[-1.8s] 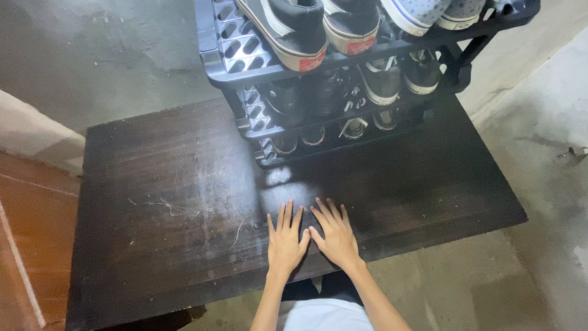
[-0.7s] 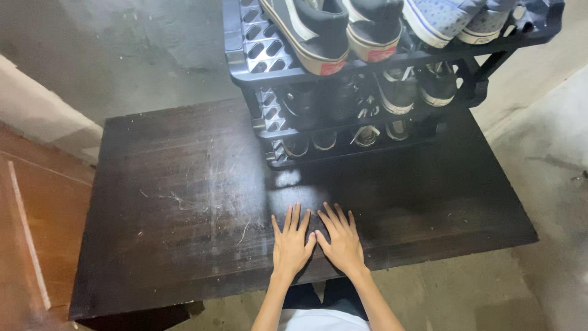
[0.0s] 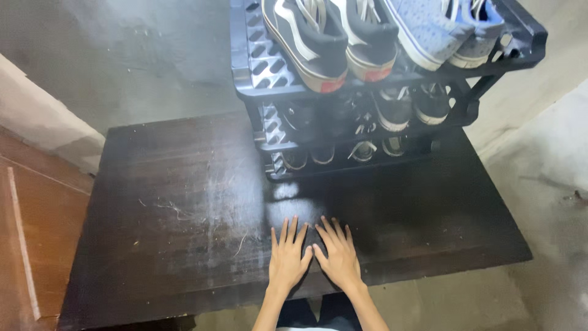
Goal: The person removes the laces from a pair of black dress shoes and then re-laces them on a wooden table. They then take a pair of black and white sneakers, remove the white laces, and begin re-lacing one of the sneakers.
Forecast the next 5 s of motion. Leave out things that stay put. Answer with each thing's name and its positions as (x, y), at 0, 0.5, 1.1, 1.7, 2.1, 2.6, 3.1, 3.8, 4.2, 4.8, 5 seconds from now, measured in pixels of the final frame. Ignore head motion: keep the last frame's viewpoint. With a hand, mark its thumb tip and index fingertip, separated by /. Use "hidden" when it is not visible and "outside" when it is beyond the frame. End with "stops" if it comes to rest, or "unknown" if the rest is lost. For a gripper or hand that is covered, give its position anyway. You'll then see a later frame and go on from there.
black dress shoe: (300, 112) (300, 112) (300, 112) (304, 119) (307, 125) (294, 198) (285, 224) (289, 229) stops
black dress shoe: (338, 109) (338, 109) (338, 109) (335, 117) (348, 120) (363, 190) (345, 221) (330, 225) stops
black shoelace: hidden hidden hidden hidden hidden (295, 183) (286, 213) (291, 222) (290, 221) (293, 225) (285, 226)
left hand: (311, 247)/(305, 223) (310, 248)/(304, 225) (301, 157)/(297, 138) (320, 123)/(294, 103) (329, 147)/(309, 134) (311, 253)/(290, 246) (298, 276)/(279, 274) (306, 275)/(290, 276) (290, 255)/(281, 246) (298, 229)/(295, 224) (275, 231)/(274, 230)
right hand: (314, 246)/(319, 225) (314, 247)/(319, 226) (330, 158)/(336, 139) (320, 127)/(337, 108) (330, 122)/(344, 104) (358, 236)/(375, 232) (342, 264)/(356, 267) (329, 267)/(345, 270) (331, 271)/(337, 259) (297, 280)/(297, 266) (297, 279)/(297, 265)

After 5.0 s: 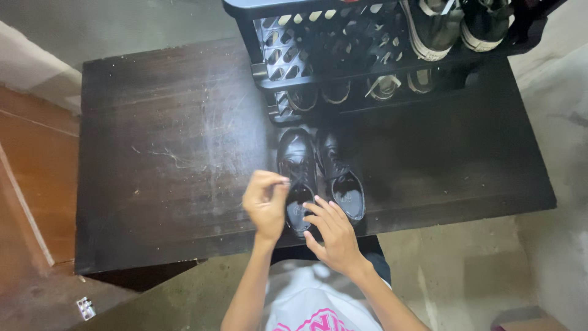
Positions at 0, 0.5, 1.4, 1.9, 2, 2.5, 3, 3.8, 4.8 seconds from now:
black dress shoe: (298, 180) (298, 180) (298, 180) (298, 180) (298, 180) (298, 180) (297, 186) (291, 210) (290, 216)
black shoelace: (294, 178) (286, 173) (280, 169) (292, 178) (299, 180) (300, 177) (298, 180) (290, 206) (283, 208)
left hand: (283, 183)/(282, 183) (280, 184)/(267, 167) (241, 160)/(250, 163) (282, 180)/(282, 176) (298, 188)/(297, 183) (301, 184)/(297, 170) (300, 196)/(296, 183) (293, 216)/(290, 212) (217, 196)/(226, 196)
right hand: (307, 232)/(307, 218) (310, 227)/(309, 214) (304, 195)/(298, 175) (304, 190)/(303, 178) (303, 187)/(305, 178) (304, 190)/(304, 177) (303, 196)/(307, 186) (300, 219)/(299, 211) (317, 198)/(311, 198)

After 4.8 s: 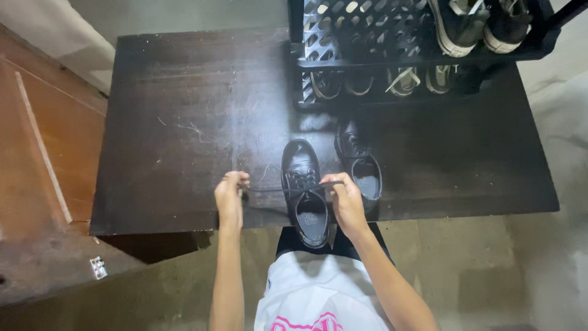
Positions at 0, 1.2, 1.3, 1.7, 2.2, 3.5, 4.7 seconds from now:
black dress shoe: (306, 192) (306, 192) (306, 192) (306, 192) (306, 192) (271, 171) (265, 166)
black dress shoe: (358, 165) (358, 165) (358, 165) (358, 165) (358, 165) (326, 169) (313, 164)
black plastic shoe rack: (413, 37) (420, 30) (427, 27) (465, 29) (453, 27) stops
left hand: (237, 169)/(244, 171) (299, 59)/(297, 41) (311, 52)/(311, 30) (346, 67)/(337, 47) (299, 144)/(295, 126) (256, 199)/(257, 164) (266, 166)/(266, 154)
right hand: (333, 179)/(327, 179) (509, 61)/(503, 61) (514, 63)/(509, 61) (549, 64)/(539, 55) (446, 144)/(441, 136) (353, 206)/(345, 182) (328, 153)/(335, 139)

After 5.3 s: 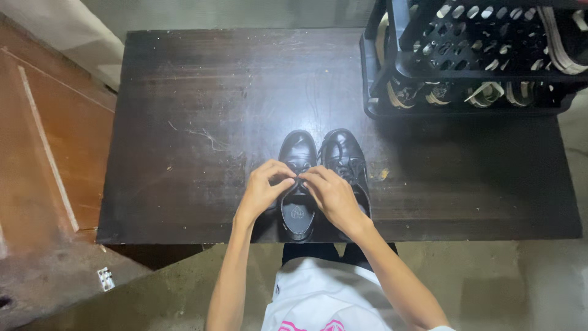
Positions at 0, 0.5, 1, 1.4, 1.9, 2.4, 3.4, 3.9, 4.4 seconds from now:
left hand: (291, 182)/(292, 175) (291, 177)/(292, 174) (287, 177)/(290, 170) (283, 170)/(286, 164) (277, 166)/(276, 157) (269, 164)/(269, 159) (296, 175)/(296, 169) (296, 173)/(294, 169) (276, 164)/(277, 164)
right hand: (305, 187)/(301, 176) (306, 181)/(305, 171) (307, 182)/(306, 169) (307, 179)/(309, 166) (311, 177)/(311, 167) (312, 175)/(312, 165) (307, 181)/(307, 173) (323, 164)/(325, 167) (333, 158)/(334, 155)

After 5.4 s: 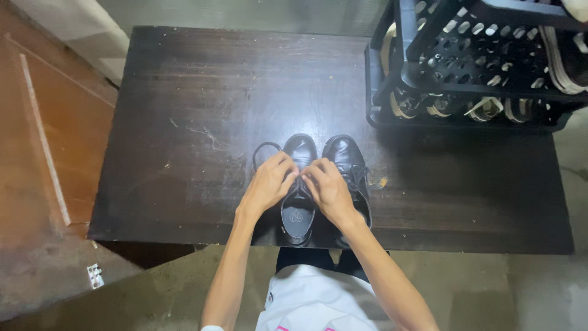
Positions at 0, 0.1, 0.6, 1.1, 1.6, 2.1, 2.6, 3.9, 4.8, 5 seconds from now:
left hand: (294, 173)/(292, 170) (290, 172)/(289, 170) (294, 175)/(294, 167) (287, 170)/(287, 168) (287, 169)/(288, 164) (289, 174)/(291, 156) (279, 163)/(281, 161) (271, 162)/(277, 161) (258, 160)/(259, 151) (279, 167)/(279, 151)
right hand: (304, 178)/(305, 172) (306, 174)/(307, 171) (307, 177)/(309, 170) (315, 174)/(317, 167) (317, 173)/(317, 163) (312, 180)/(313, 159) (331, 166)/(328, 165) (328, 158)/(325, 156) (324, 172)/(327, 157) (302, 191)/(304, 171)

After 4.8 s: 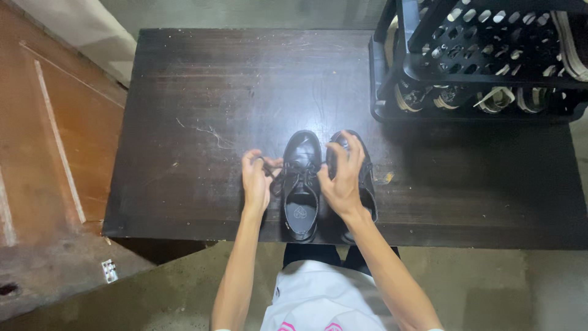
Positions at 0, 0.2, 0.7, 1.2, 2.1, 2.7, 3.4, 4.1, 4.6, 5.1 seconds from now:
black shoelace: (296, 170) (296, 170) (298, 167) (299, 166) (298, 168) (297, 169) (299, 169) (316, 165) (317, 166) (305, 167)
left hand: (261, 157)/(261, 149) (280, 164)/(281, 147) (286, 165)/(286, 163) (306, 191)/(293, 164) (287, 180)/(287, 168) (287, 181)/(288, 168) (288, 181)/(289, 169) (291, 182)/(293, 170) (303, 175)/(303, 167) (282, 153)/(282, 152)
right hand: (325, 167)/(328, 152) (304, 186)/(305, 167) (315, 183)/(308, 164) (307, 178)/(303, 165) (300, 185)/(305, 171) (302, 182)/(304, 169) (300, 177)/(305, 169) (336, 152)/(335, 152) (304, 204)/(310, 188) (324, 189)/(324, 175)

